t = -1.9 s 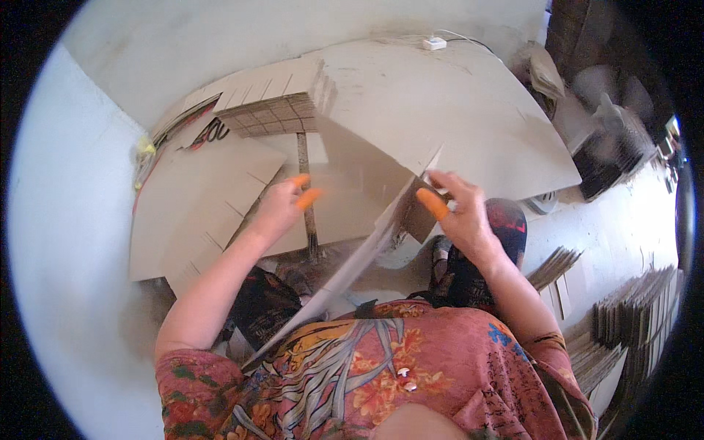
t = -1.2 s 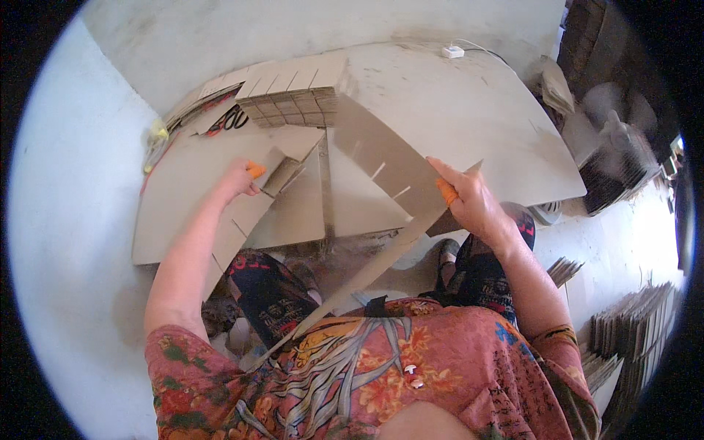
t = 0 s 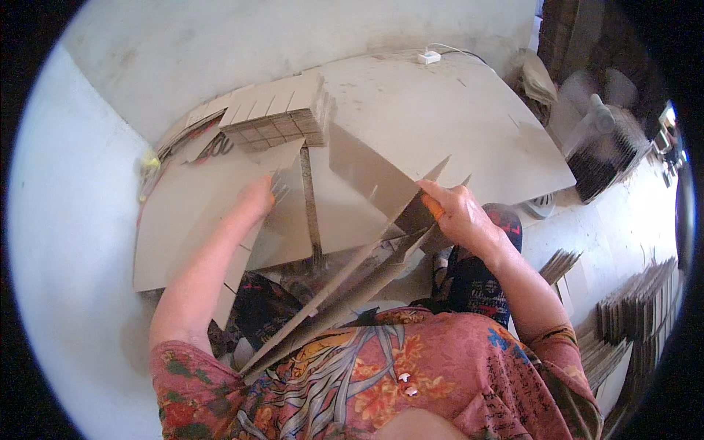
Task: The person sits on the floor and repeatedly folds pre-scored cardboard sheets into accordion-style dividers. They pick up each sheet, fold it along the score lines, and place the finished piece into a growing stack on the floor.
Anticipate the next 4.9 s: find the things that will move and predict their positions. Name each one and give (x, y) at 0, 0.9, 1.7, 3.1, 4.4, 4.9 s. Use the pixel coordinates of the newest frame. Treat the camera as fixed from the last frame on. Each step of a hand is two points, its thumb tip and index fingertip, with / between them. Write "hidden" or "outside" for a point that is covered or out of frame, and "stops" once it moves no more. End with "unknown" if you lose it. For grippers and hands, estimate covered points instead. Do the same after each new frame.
short slotted cardboard sheet: (385, 185) (394, 175) (394, 185) (419, 129) hidden hidden
long slotted cardboard strip: (368, 284) (366, 283) (380, 274) (405, 210) (414, 204) (414, 204)
long slotted cardboard strip: (347, 269) (349, 263) (350, 262) (381, 192) (421, 170) (421, 170)
long slotted cardboard strip: (242, 220) (335, 252) (335, 247) (367, 173) (411, 154) (411, 154)
long slotted cardboard strip: hidden (204, 230) (232, 222) (359, 159) (384, 147) (358, 158)
short slotted cardboard sheet: (273, 99) (273, 99) (273, 99) (269, 102) (469, 79) (465, 87)
left hand: (267, 194)/(267, 187) (296, 189)/(287, 176) (246, 210)/(236, 217) (299, 119)/(291, 103) (353, 174)/(352, 178) (311, 181)/(316, 175)
right hand: (426, 202)/(419, 185) (434, 176)/(423, 162) (397, 167)/(395, 157) (421, 102)/(415, 94) (523, 126)/(520, 118) (508, 127)/(506, 115)

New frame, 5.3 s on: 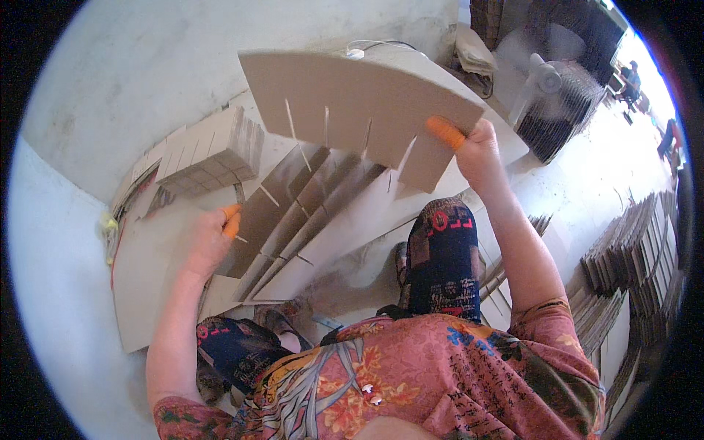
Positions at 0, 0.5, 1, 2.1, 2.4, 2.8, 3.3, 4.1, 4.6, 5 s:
long slotted cardboard strip: (317, 214) (317, 214) (317, 214) (327, 234) (326, 228) stops
long slotted cardboard strip: (295, 209) (307, 190) (296, 215) stops
long slotted cardboard strip: (264, 207) (274, 198) (274, 198) (274, 198) (272, 192) (272, 193) (267, 211) (225, 209) stops
short slotted cardboard sheet: (357, 108) (360, 145) (362, 152) (362, 163) (359, 164) (355, 162) (344, 178) (302, 154) stops
short slotted cardboard sheet: (200, 145) (200, 145) (200, 145) (200, 145) (200, 145) (200, 145) (200, 145) (199, 143) (269, 129) (279, 163)
left hand: (236, 217)/(239, 208) (299, 210)/(300, 186) (367, 222)/(366, 202) (339, 200)/(339, 190) (310, 170)/(303, 164) (310, 170)/(298, 162) (294, 187)/(294, 190) (212, 146)/(209, 142) (289, 194)/(284, 162) (214, 158)/(216, 153)
right hand: (428, 126)/(422, 120) (407, 165)/(404, 163) (409, 187)/(408, 181) (415, 188)/(395, 148) (419, 193)/(401, 153) (421, 190)/(402, 152) (405, 191)/(375, 161) (370, 150)/(361, 116) (348, 116)/(337, 117) (363, 177)/(358, 169)

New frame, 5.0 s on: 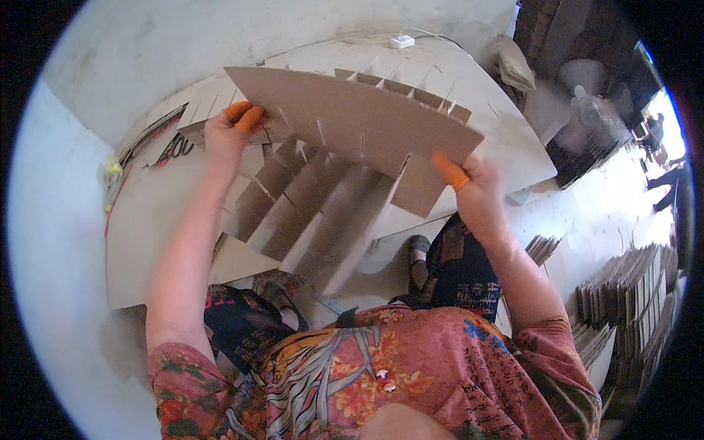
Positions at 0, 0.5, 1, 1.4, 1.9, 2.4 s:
short slotted cardboard sheet: (401, 91) (401, 91) (421, 106) (428, 94) (438, 89) (454, 94)
long slotted cardboard strip: (363, 214) (363, 214) (383, 225) (386, 198) (399, 177) (400, 194)
long slotted cardboard strip: (324, 203) (324, 203) (350, 202) (353, 180) (366, 153) (417, 160)
long slotted cardboard strip: (295, 192) (295, 192) (322, 174) (316, 169) (330, 146) (347, 133)
long slotted cardboard strip: (267, 181) (267, 181) (293, 165) (291, 155) (305, 130) (350, 107)
short slotted cardboard sheet: (379, 122) (379, 122) (398, 137) (403, 118) (411, 107) (434, 119)
short slotted cardboard sheet: (354, 126) (356, 146) (380, 178) (376, 152) (384, 131) (436, 144)
left hand: (258, 108)/(259, 104) (276, 131)/(269, 127) (342, 204)/(336, 199) (255, 128)/(243, 115) (264, 102)/(264, 97) (273, 130)/(277, 106)
right hand: (433, 163)/(428, 153) (427, 166)/(438, 118) (429, 205)/(404, 168) (433, 176)/(418, 147) (439, 163)/(427, 141) (398, 143)/(388, 140)

